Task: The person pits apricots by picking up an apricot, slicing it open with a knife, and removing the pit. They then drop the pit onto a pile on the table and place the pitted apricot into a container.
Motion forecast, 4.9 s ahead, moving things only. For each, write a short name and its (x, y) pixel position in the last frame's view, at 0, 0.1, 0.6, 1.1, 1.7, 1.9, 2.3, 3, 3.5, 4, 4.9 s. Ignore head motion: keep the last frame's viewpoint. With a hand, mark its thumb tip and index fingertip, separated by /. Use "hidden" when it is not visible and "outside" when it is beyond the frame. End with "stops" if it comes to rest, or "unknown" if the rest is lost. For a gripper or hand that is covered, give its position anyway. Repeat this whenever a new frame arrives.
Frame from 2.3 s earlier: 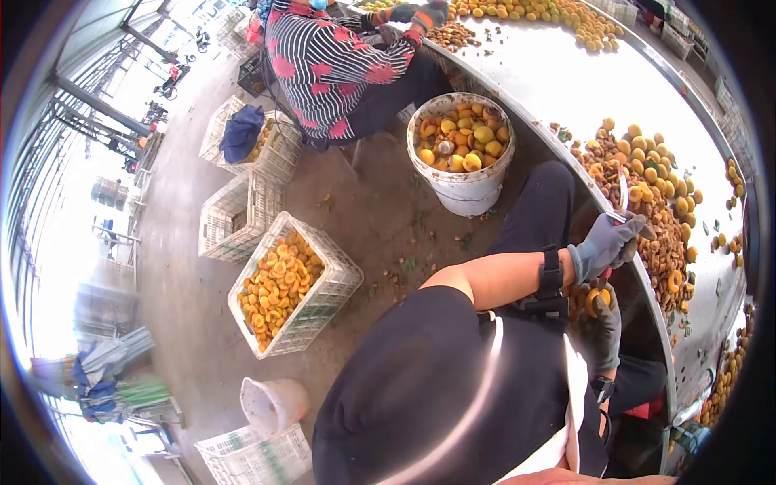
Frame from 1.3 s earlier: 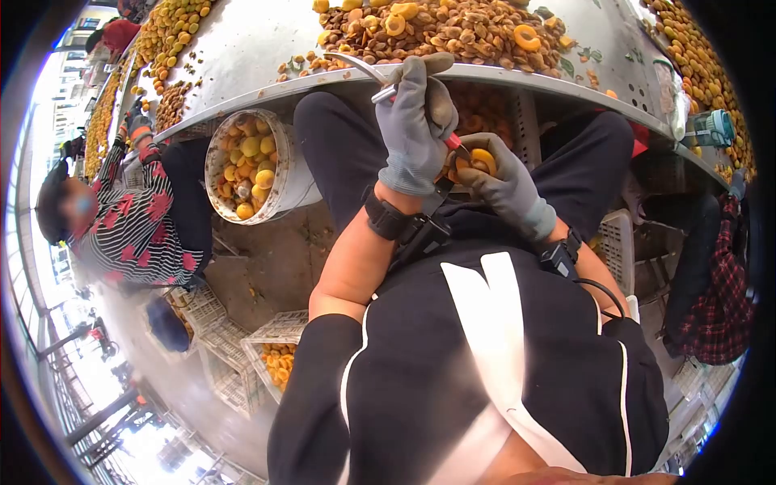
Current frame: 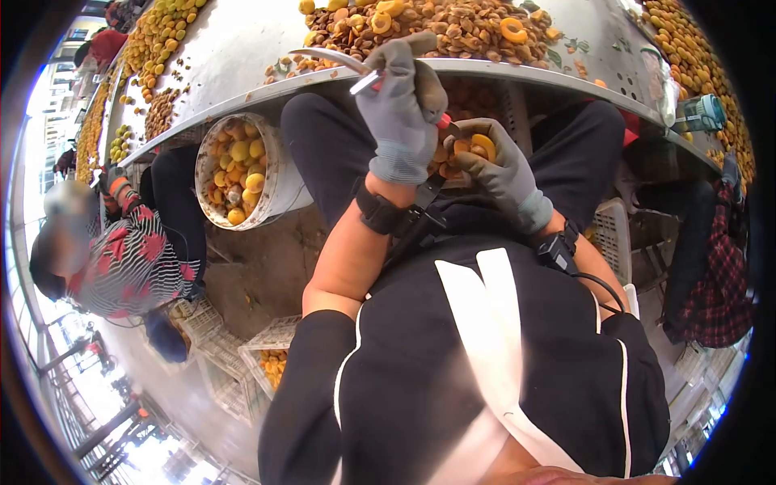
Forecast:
red-handled curved knife: (373, 78) (364, 74) (381, 78) (397, 74) (480, 103) (453, 79) (412, 74) (477, 110) (460, 99) (436, 84) (413, 68)
orange apricot half: (480, 148) (483, 147) (482, 148) (480, 144) (473, 152) (471, 155) (481, 149) hidden hidden (478, 151) (463, 148)
left hand: (397, 39)/(432, 41) (383, 37)/(423, 33) (401, 43)/(439, 40) (421, 45)/(450, 47) (519, 109)/(522, 113) (484, 60)/(510, 73) (446, 53)/(477, 62) (525, 100)/(527, 97) (507, 107)/(515, 109) (489, 85)/(499, 91) (446, 53)/(473, 61)
right hand: (458, 153)/(457, 132) (459, 156)/(457, 133) (457, 157)/(457, 134) (461, 154)/(460, 125) (449, 185)/(444, 163) (445, 167)/(440, 143) (458, 166)/(452, 143) (454, 165)/(455, 144) (444, 180)/(436, 161) (451, 173)/(440, 155) (455, 152)/(442, 138)

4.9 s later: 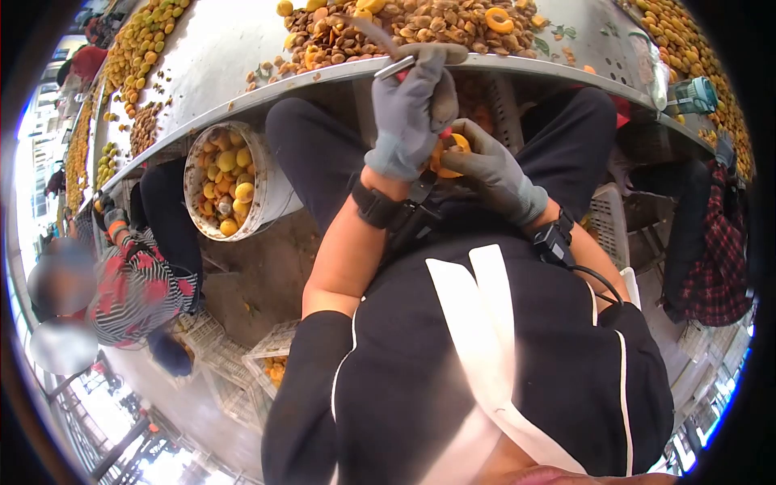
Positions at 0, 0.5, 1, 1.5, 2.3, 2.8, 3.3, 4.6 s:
red-handled curved knife: (399, 69) (444, 87) (388, 56) (432, 112) (403, 97) (414, 111) (392, 98) (423, 104)
orange apricot half: (455, 148) (453, 139) (451, 132) (454, 104) (441, 102) (437, 129) hidden hidden
left hand: (433, 52)/(461, 59) (483, 72)/(485, 80) (423, 31)/(445, 38) (463, 114)/(437, 74) (431, 79)/(438, 71) (437, 111)/(421, 102) (415, 87)/(427, 83) (444, 102)/(447, 99)
right hand: (447, 153)/(432, 138) (432, 169)/(429, 156) (452, 125)/(439, 125) (463, 106)/(453, 95) (455, 118)/(441, 103) (504, 101)/(483, 98) (469, 30)/(455, 16) outside

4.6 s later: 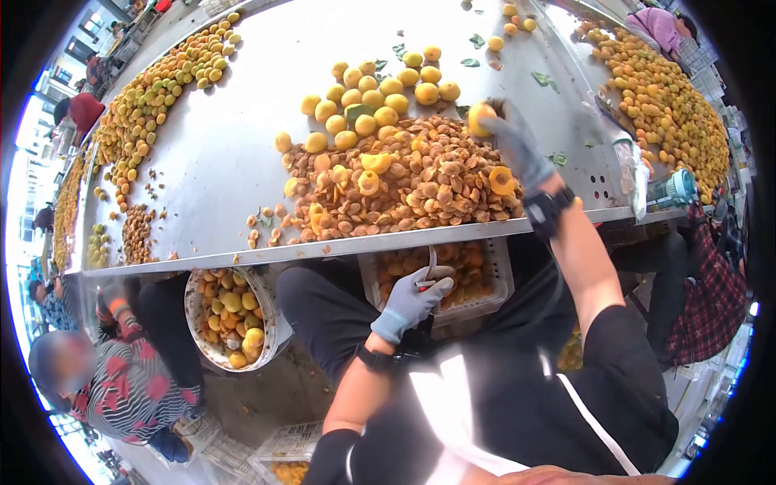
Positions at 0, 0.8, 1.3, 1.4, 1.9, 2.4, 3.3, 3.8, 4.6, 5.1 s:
red-handled curved knife: (429, 280) (466, 338) (466, 306) (471, 313) (472, 316) (463, 320) (463, 313) (468, 324) (460, 314) (451, 291)
yellow-orange apricot: (481, 119) (493, 317) (519, 308) (515, 316) (497, 330) (486, 330) (501, 335) (498, 343) (485, 327) (504, 307)
left hand: (450, 282)/(450, 272) (473, 330)/(482, 324) (475, 319)/(471, 308) (481, 325)/(471, 311) (470, 325)/(470, 305) (460, 333)/(456, 323) (473, 336)/(467, 316) (471, 336)/(464, 321) (474, 345)/(469, 318) (469, 307)/(463, 291)
right hand: (483, 114)/(476, 106) (483, 299)/(476, 305) (503, 322)/(503, 292) (496, 331)/(500, 299) (479, 349)/(483, 319) (466, 341)/(471, 318) (488, 346)/(486, 321) (481, 365)/(481, 322) (468, 340)/(474, 309) (486, 308)/(500, 285)

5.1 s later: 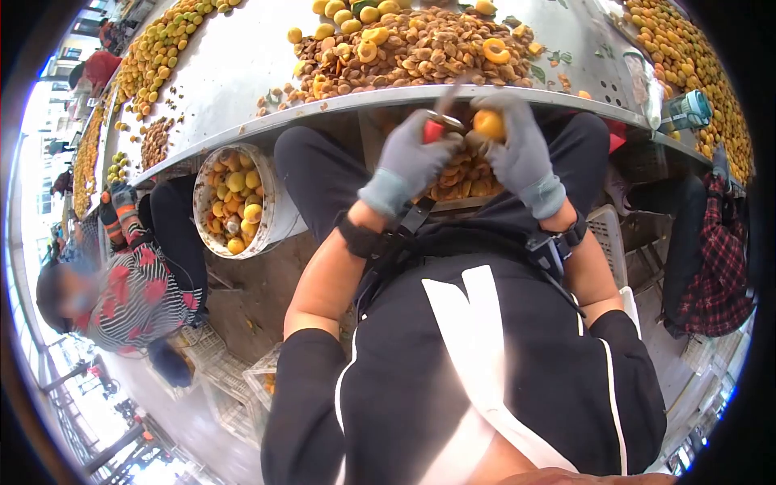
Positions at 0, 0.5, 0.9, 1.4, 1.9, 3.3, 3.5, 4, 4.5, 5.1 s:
red-handled curved knife: (438, 124) (447, 129) (450, 168) (455, 163) (465, 153) (463, 148) (463, 146) (457, 145) (445, 131) (410, 41)
yellow-orange apricot: (489, 125) (518, 126) (504, 142) (499, 140) (505, 123) (493, 123) (488, 126) (483, 121) (481, 98) (495, 99)
left hand: (457, 142)/(451, 127) (468, 142)/(463, 137) (464, 174)/(453, 158) (463, 170)/(450, 157) (477, 176)/(462, 152) (471, 168)/(458, 159) (472, 165)/(458, 158) (457, 159)/(451, 158) (447, 143)/(436, 137) (432, 51)/(389, 17)
right hand: (473, 133)/(484, 105) (522, 136)/(502, 97) (503, 159)/(490, 116) (495, 147)/(487, 114) (496, 127)/(486, 98) (500, 120)/(478, 108) (503, 115)/(476, 111) (506, 108)/(472, 109) (502, 87)/(475, 92) (506, 81)/(480, 85)

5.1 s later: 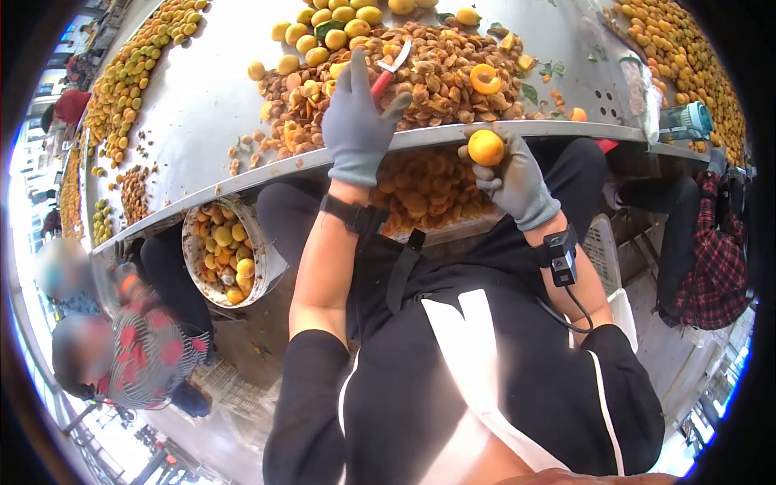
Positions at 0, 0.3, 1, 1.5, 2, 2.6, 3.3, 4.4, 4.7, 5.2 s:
yellow-orange apricot: (486, 148) (470, 165) (481, 223) (480, 229) (475, 216) (463, 198) (414, 200) (445, 139) (442, 136) (467, 188)
left hand: (414, 95)/(359, 56) (471, 194)/(459, 136) (489, 255)/(462, 203) (497, 257)/(463, 209) (492, 220)/(466, 209) (443, 182)/(452, 196) (392, 168)/(430, 208) (438, 128)/(436, 118) (392, 93)/(375, 72) (377, 87)/(374, 72)
right hand: (499, 126)/(470, 132) (468, 147)/(450, 147) (475, 174)/(448, 182) (476, 177)/(450, 187) (491, 171)/(476, 185) (485, 157)/(467, 179) (468, 171)/(453, 167) (464, 141)/(437, 136) (466, 132)/(436, 137) (468, 171)/(445, 161)

